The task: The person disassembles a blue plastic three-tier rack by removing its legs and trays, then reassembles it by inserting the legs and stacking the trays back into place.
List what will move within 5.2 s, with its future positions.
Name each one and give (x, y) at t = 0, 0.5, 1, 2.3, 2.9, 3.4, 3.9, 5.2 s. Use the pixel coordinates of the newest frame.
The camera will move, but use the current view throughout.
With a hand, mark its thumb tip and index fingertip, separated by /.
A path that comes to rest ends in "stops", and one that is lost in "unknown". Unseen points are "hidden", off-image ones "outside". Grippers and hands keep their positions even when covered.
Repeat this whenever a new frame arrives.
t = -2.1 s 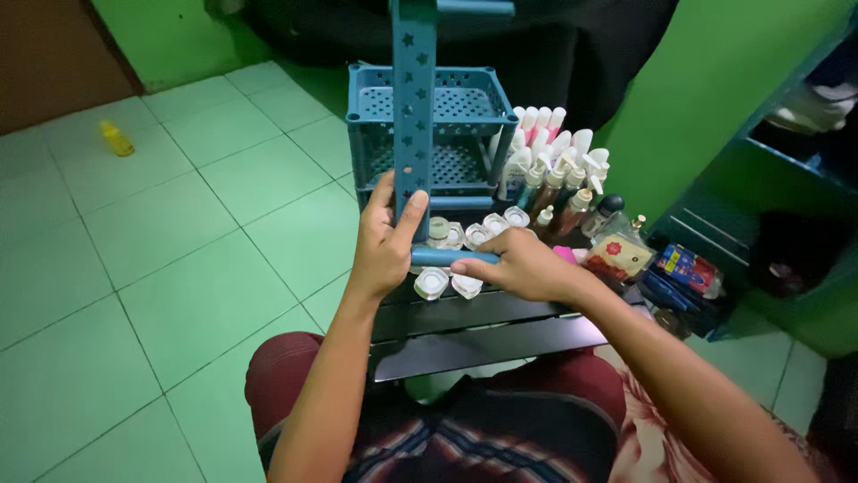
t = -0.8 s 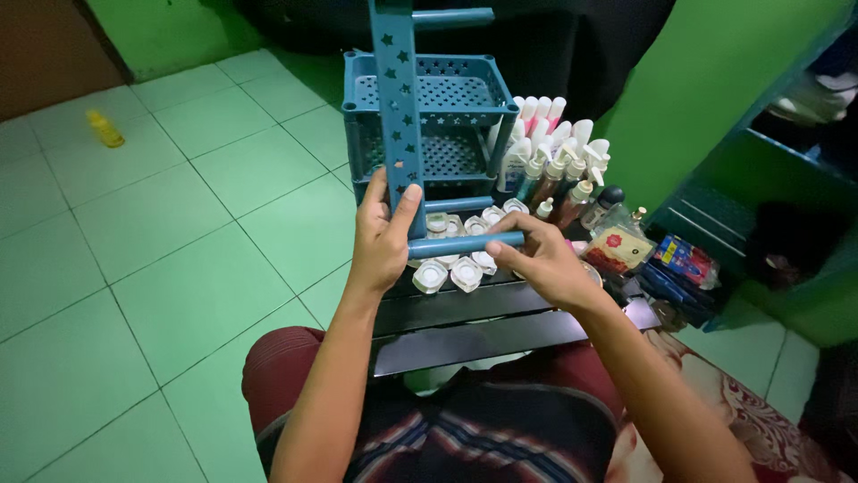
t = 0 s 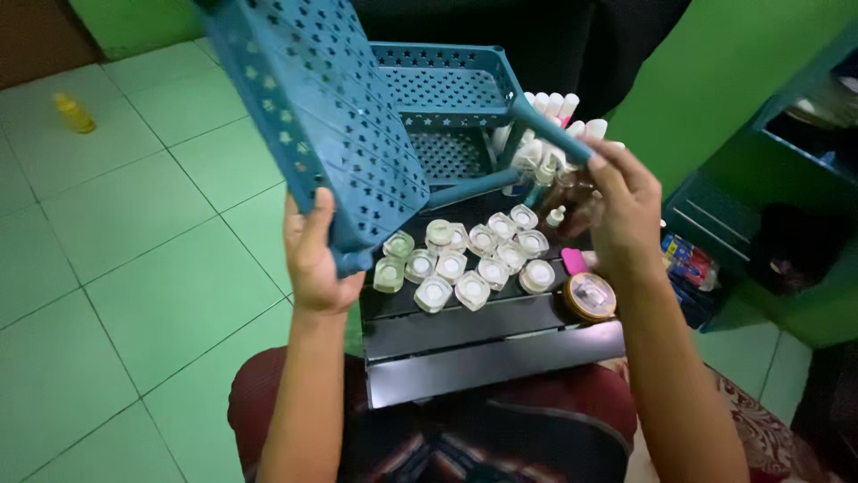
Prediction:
blue star-perforated tray: (328, 121) (317, 130) (319, 132) (331, 113) (318, 114) (323, 119) (339, 112) (222, 78)
blue plastic rack leg: (552, 131) (446, 82) (433, 88) stops
blue plastic rack leg: (472, 186) (468, 199) (470, 202) (449, 238) (452, 246) (452, 247) (461, 245) (473, 86)
blue plastic rack leg: outside outside outside outside (400, 15) (395, 36) (407, 36) outside
left hand: (323, 192)/(325, 158) (279, 199)/(300, 172) (283, 203)/(301, 178) (374, 260)/(371, 262) (378, 257)/(379, 245) (383, 253)/(383, 253) (394, 251)/(396, 262) (265, 207)/(244, 162)
right hand: (593, 159)/(582, 141) (469, 88)/(479, 69) (512, 90)/(489, 104) (497, 210)/(470, 229) (482, 222)/(466, 239) (475, 239)/(464, 234) (490, 229)/(487, 240) (518, 91)/(511, 74)

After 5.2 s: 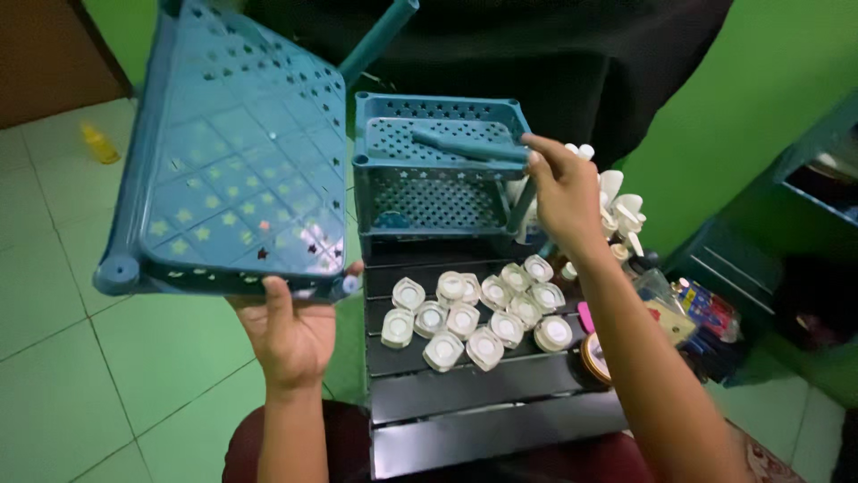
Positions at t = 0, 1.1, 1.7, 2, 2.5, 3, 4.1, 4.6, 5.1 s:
blue star-perforated tray: (239, 154) (377, 225) (412, 244) (333, 244) (291, 224) (314, 200) (349, 199) stops
blue plastic rack leg: (485, 150) hidden (439, 150) stops
blue plastic rack leg: (379, 38) (591, 233) (580, 314) (545, 291) (497, 316) (506, 322) (500, 316) stops
blue plastic rack leg: hidden (497, 48) (552, 154) (490, 143) (477, 160) (486, 180) (484, 201) (478, 200) (476, 202)
left hand: (272, 280)/(255, 232) (277, 301)/(299, 264) (378, 353)/(398, 344) (444, 330)/(451, 339) (404, 323)/(404, 307) (417, 322)/(420, 310) (423, 319)/(419, 300) (422, 315)/(418, 298) (425, 317)/(424, 305)
right hand: (531, 154)/(524, 137) (528, 234)/(527, 200) (527, 298)/(525, 287) (485, 295)/(476, 289) (529, 309)/(522, 298) (529, 312)/(523, 304) (528, 304)/(530, 299) (524, 302)/(529, 291) (509, 305)/(520, 276)

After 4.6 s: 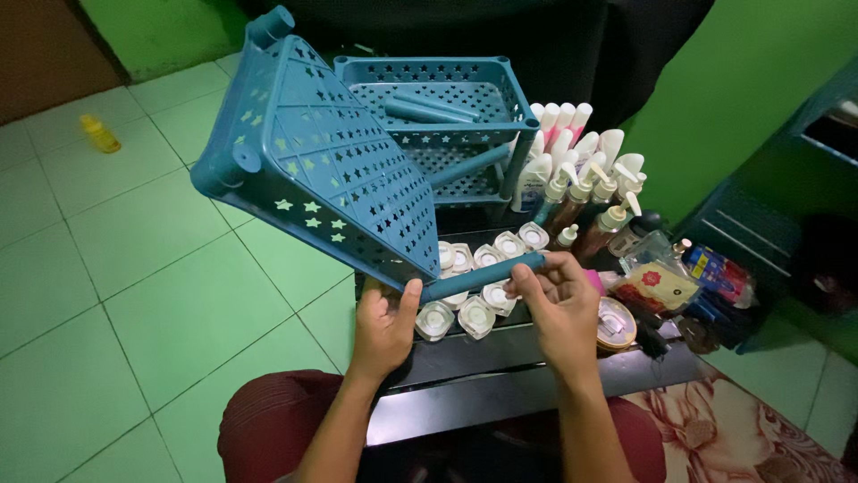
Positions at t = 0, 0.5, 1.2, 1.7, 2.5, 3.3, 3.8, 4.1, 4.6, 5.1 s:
blue star-perforated tray: (335, 168) (338, 165) (335, 163) (334, 164) (252, 167) (263, 179) (339, 176) (401, 182) (389, 180) (377, 178)
blue plastic rack leg: (484, 276) (486, 278) (484, 277) (485, 275) (550, 198) (457, 90) (478, 104) stops
blue plastic rack leg: (471, 165) (468, 167) (467, 165) (467, 167) (440, 166) (464, 186) (501, 232) (531, 258) (511, 276) (503, 287)
left hand: (416, 287)/(412, 269) (420, 289)/(418, 276) (416, 288)/(415, 272) (418, 289)/(415, 275) (328, 286)/(323, 257) (317, 295)/(320, 270) (366, 310)/(370, 277) (397, 319)/(399, 278) (401, 308)/(376, 264) (385, 318)/(363, 272)
right hand: (521, 270)/(527, 259) (505, 273)/(516, 243) (504, 276)/(522, 244) (505, 271)/(521, 241) (588, 225)/(592, 213) (492, 94)/(493, 83) (535, 216)/(534, 237) (549, 253)/(551, 291) (530, 282)/(525, 303) (520, 294)/(507, 320)

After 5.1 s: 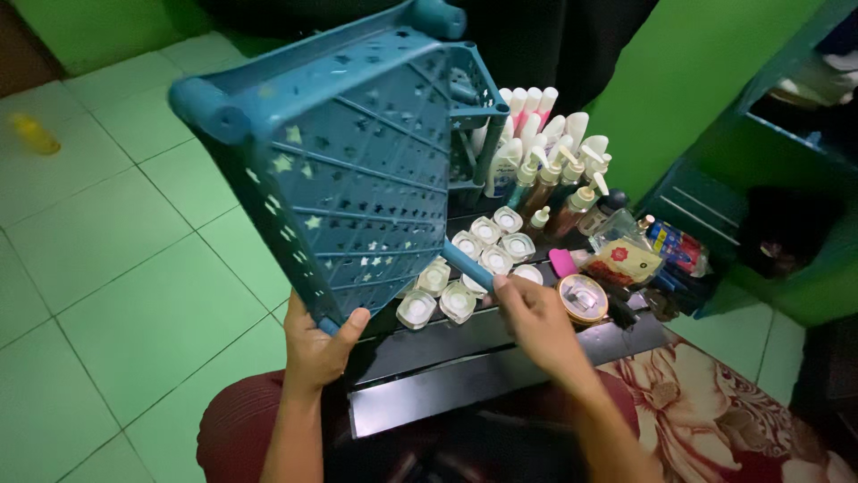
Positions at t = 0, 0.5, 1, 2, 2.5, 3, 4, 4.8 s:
blue star-perforated tray: (346, 168) (368, 171) (358, 167) (339, 166) (323, 167) stops
left hand: (364, 311)/(338, 267) (375, 315)/(350, 267) (375, 295)/(352, 252) (365, 292)/(342, 252) (355, 293)/(332, 254) (350, 293)/(327, 253) stops
right hand: (497, 278)/(486, 305) (485, 263)/(465, 290) (471, 266)/(488, 283) (493, 268)/(506, 278) (486, 267)/(491, 257) (481, 276)/(489, 252) (492, 286)/(495, 266) (487, 297)/(486, 273)

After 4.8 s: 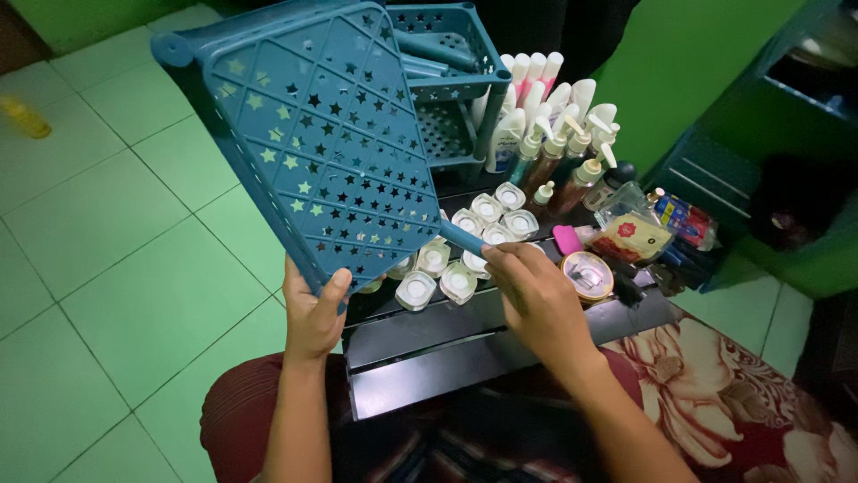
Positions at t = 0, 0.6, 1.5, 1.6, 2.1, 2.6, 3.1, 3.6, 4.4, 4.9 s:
blue star-perforated tray: (315, 141) (320, 141) (308, 129) (304, 131) (277, 139) (321, 140) (311, 138) (155, 128) (129, 147) (120, 146)
blue plastic rack leg: (476, 246) (488, 248) (471, 250) (469, 248) (456, 239) (472, 259) (500, 243) (494, 107) (342, 60) (342, 60)
left hand: (344, 274)/(322, 230) (351, 274)/(328, 228) (331, 271)/(308, 219) (328, 271)/(304, 221) (313, 263)/(297, 217) (325, 264)/(310, 219) (338, 268)/(309, 220) (236, 264)/(220, 214) (228, 278)/(206, 231) (226, 283)/(205, 233)
right hand: (489, 275)/(487, 251) (494, 258)/(489, 255) (479, 274)/(484, 244) (473, 271)/(480, 240) (433, 247)/(435, 210) (445, 254)/(439, 242) (482, 236)/(497, 222) (510, 119)/(513, 101) (370, 102)/(387, 107) (344, 218)/(347, 203)

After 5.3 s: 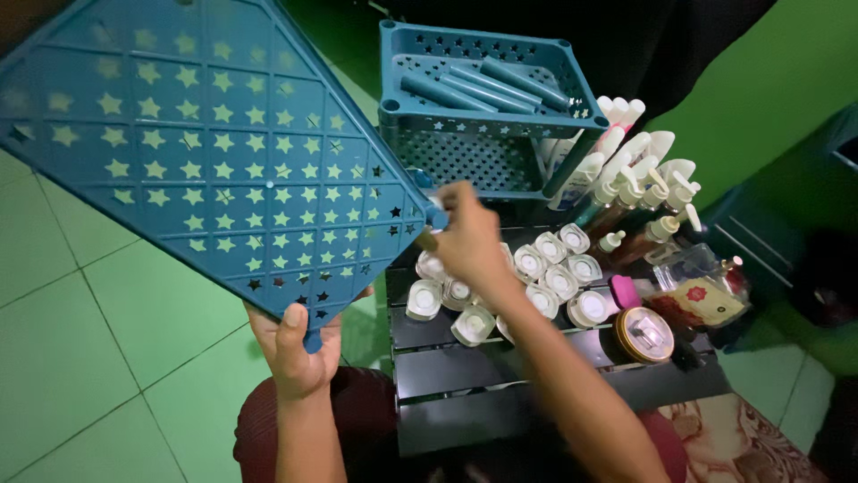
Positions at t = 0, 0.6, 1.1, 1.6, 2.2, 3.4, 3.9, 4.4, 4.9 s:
blue star-perforated tray: (221, 154) (245, 157) (263, 156) (300, 155) (332, 153) (630, 173) (523, 182) (513, 170) (509, 174)
small clear glass bottle: (434, 215) (537, 216) (536, 219) (587, 325) (570, 324) hidden hidden (566, 326) (566, 326)
left hand: (298, 310)/(271, 244) (315, 312)/(282, 245) (331, 307)/(308, 250) (346, 305)/(322, 242) (366, 308)/(346, 246) (445, 252)/(422, 199) (364, 198)/(368, 171) (377, 215)/(372, 194) (385, 226)/(376, 220)
right hand: (421, 232)/(442, 199) (532, 226)/(544, 195) (529, 224)/(540, 195) (585, 339)/(595, 309) (566, 341)/(577, 304) (616, 261)/(530, 259) (605, 261)/(531, 278) (630, 256)/(588, 230) (615, 259)/(585, 244)

